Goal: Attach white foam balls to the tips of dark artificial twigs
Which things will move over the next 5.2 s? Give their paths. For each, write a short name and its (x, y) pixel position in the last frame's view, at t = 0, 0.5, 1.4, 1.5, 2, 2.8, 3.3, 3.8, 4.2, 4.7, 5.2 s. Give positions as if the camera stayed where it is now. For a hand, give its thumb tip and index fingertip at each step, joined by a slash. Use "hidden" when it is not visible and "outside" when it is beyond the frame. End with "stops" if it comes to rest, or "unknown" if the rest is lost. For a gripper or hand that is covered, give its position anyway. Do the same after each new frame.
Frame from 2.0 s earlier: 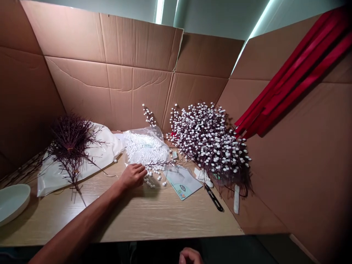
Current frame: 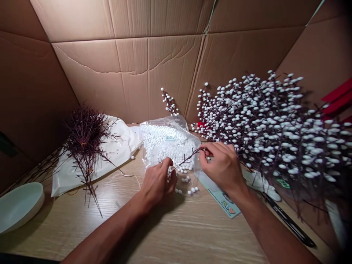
dark artificial twig: (188, 158) (191, 158) (205, 144) (201, 139) (181, 140) (174, 140) (167, 146) (167, 147) stops
left hand: (173, 171)/(173, 167) (180, 174)/(178, 182) (170, 183)/(177, 186) (169, 185)/(177, 186) (169, 183)/(175, 188) (177, 165)/(173, 165) (180, 168)/(177, 165) (180, 170)/(176, 167) (181, 170)/(176, 168) stops
right hand: (203, 150)/(199, 150) (205, 150)/(201, 149) (197, 146)/(195, 151) (196, 148)/(193, 152) (189, 156)/(187, 157) (183, 161)/(183, 163) (180, 166)/(184, 172) (180, 167)/(184, 173) stops

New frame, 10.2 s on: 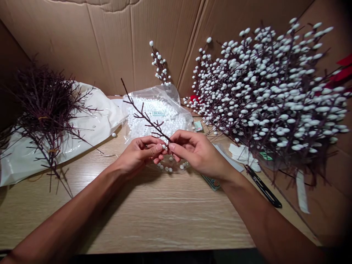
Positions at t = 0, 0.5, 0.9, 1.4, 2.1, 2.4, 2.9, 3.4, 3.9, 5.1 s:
dark artificial twig: (152, 124) (151, 125) (152, 123) (153, 124) (148, 132) (148, 131) (148, 129) (150, 126) (148, 128) (147, 130)
white foam ball: (164, 146) (162, 146) (162, 146) (163, 149) (164, 153) (163, 149) stops
left hand: (167, 146)/(166, 146) (166, 146)/(164, 147) (164, 144)/(163, 147) (164, 145)/(163, 158) (166, 150)/(161, 161) (164, 147)/(164, 161) (164, 148)/(165, 161) (165, 147)/(160, 157) (168, 148)/(161, 159) (169, 147)/(163, 159)
right hand: (167, 145)/(170, 148) (165, 145)/(169, 150) (163, 146)/(169, 157) (165, 148)/(165, 160) (164, 152)/(161, 164) (164, 151)/(161, 164) (163, 153)/(161, 167) (162, 152)/(164, 162) stops

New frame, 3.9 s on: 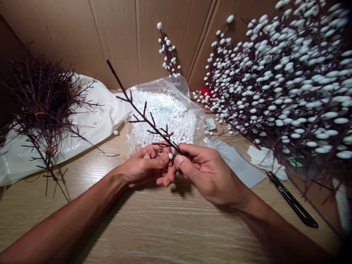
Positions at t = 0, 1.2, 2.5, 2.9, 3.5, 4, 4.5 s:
dark artificial twig: (154, 128) (152, 130) (161, 122) (153, 128) (149, 132) (152, 135) (152, 136)
white foam ball: (171, 156) (172, 154) (172, 147) (170, 149) (167, 152) (176, 144) (177, 147)
left hand: (179, 153)/(169, 165) (179, 152)/(171, 166) (171, 142)/(171, 145) (178, 147)/(171, 143) (170, 143)/(164, 142) (172, 136)/(166, 131) (176, 140)/(162, 143)
right hand: (171, 157)/(173, 171) (172, 156)/(174, 169) (175, 148)/(178, 162) (176, 150)/(187, 162) (169, 159)/(169, 165) (171, 150)/(173, 154) (170, 150)/(172, 154)

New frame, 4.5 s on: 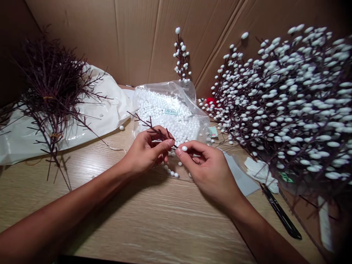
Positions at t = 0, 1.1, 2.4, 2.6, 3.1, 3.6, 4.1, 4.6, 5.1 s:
dark artificial twig: (161, 134) (174, 125) (169, 133) (168, 133) (166, 132) stops
white foam ball: (184, 148) (194, 144) (184, 152) (183, 152) (183, 154) stops
left hand: (186, 141)/(170, 143) (163, 168)/(174, 169) (177, 149)/(175, 149) (176, 150)/(175, 149) (180, 150)/(176, 150) (180, 152)/(176, 151) (176, 151)/(176, 152) (178, 153)/(175, 151) (183, 155)/(175, 151)
right hand: (176, 150)/(177, 155) (185, 145)/(185, 148) (178, 153)/(187, 165) (177, 153)/(186, 165) (176, 155)/(178, 165) (175, 155)/(177, 165) (175, 156)/(174, 163) stops

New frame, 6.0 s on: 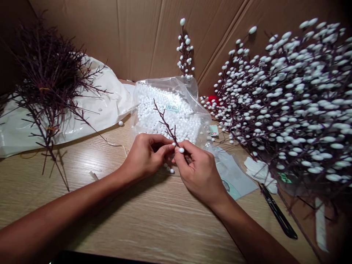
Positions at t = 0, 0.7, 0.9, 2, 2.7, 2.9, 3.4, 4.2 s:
white foam ball: (181, 150) (182, 149) (182, 149) (189, 144) (188, 147) stops
left hand: (175, 148)/(179, 148) (176, 148)/(180, 147) (175, 147)/(180, 147) (178, 143)/(179, 144) (185, 147)/(179, 146) (186, 148)/(180, 147) (182, 146)/(178, 145) (180, 142)/(179, 144)
right hand: (175, 149)/(177, 160) (177, 149)/(180, 160) (176, 149)/(177, 159) (181, 144)/(177, 145) stops

